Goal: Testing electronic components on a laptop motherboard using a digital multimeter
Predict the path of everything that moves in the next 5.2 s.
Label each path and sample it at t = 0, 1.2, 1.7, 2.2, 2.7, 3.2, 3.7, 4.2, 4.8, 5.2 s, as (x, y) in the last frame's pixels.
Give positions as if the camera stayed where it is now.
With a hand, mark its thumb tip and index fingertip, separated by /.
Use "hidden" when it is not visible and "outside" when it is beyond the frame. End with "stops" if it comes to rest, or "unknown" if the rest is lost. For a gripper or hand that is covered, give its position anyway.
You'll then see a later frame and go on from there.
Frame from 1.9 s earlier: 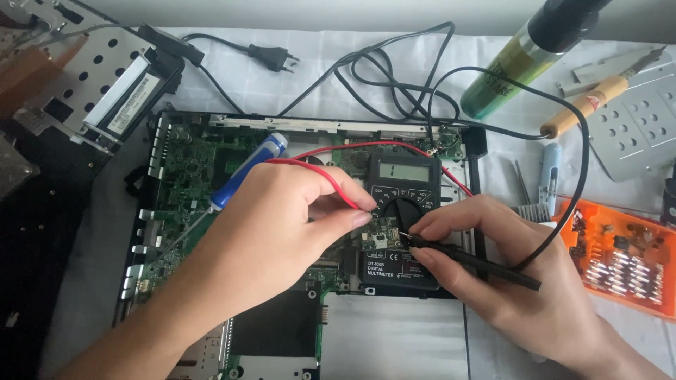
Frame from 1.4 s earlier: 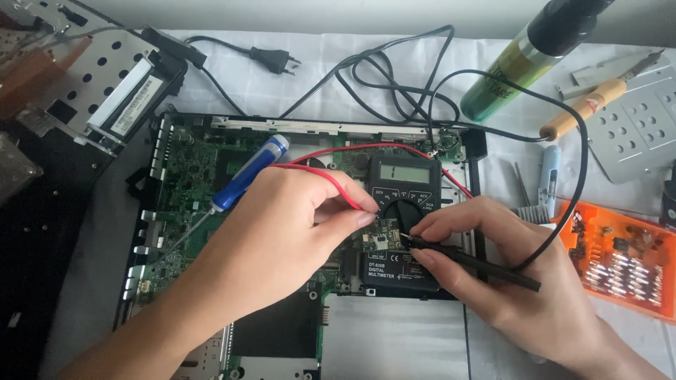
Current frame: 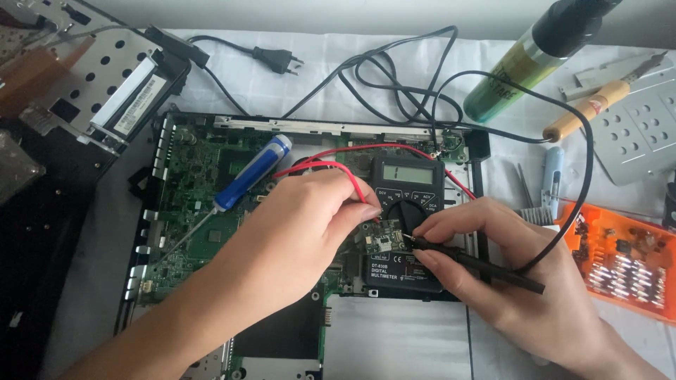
red multimeter test lead: (358, 188) (360, 192) (365, 202) (368, 205) (369, 206) (368, 208) (365, 205) (361, 215) stops
left hand: (374, 207)/(369, 215) (380, 213)/(376, 216) (381, 224)/(380, 224) (376, 230)/(373, 236) (380, 235)/(377, 238) (376, 236)/(375, 239) (382, 236)/(380, 231) (386, 246)/(387, 240) (385, 246)/(381, 248) (385, 246)/(380, 248)

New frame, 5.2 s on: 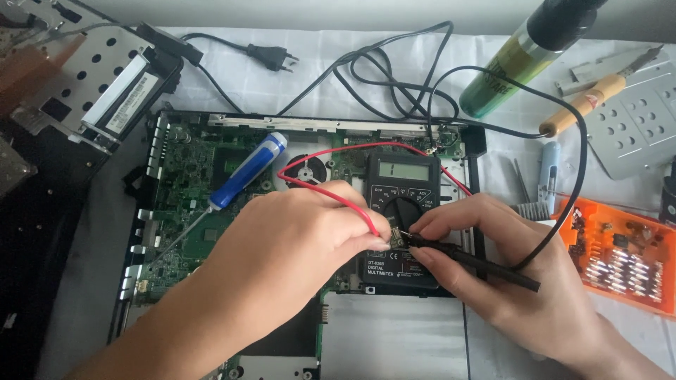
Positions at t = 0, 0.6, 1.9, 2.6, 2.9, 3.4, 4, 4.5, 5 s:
left hand: (381, 243)/(376, 245) (384, 249)/(378, 247) (394, 246)/(395, 246) (391, 249)/(387, 256) (390, 246)/(379, 259) (392, 244)/(385, 254) (392, 244)/(391, 247) (389, 243)/(398, 235) (391, 244)/(395, 242)

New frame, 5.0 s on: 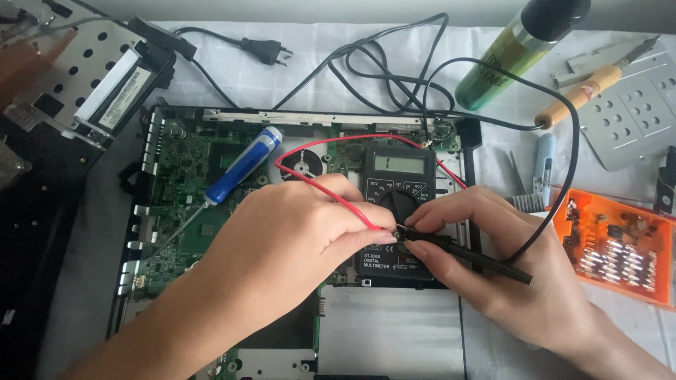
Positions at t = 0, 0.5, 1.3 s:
red multimeter test lead: (357, 212) (351, 199) (353, 188)
left hand: (386, 236)/(391, 234) (377, 216)/(383, 204) (379, 212)/(374, 213)

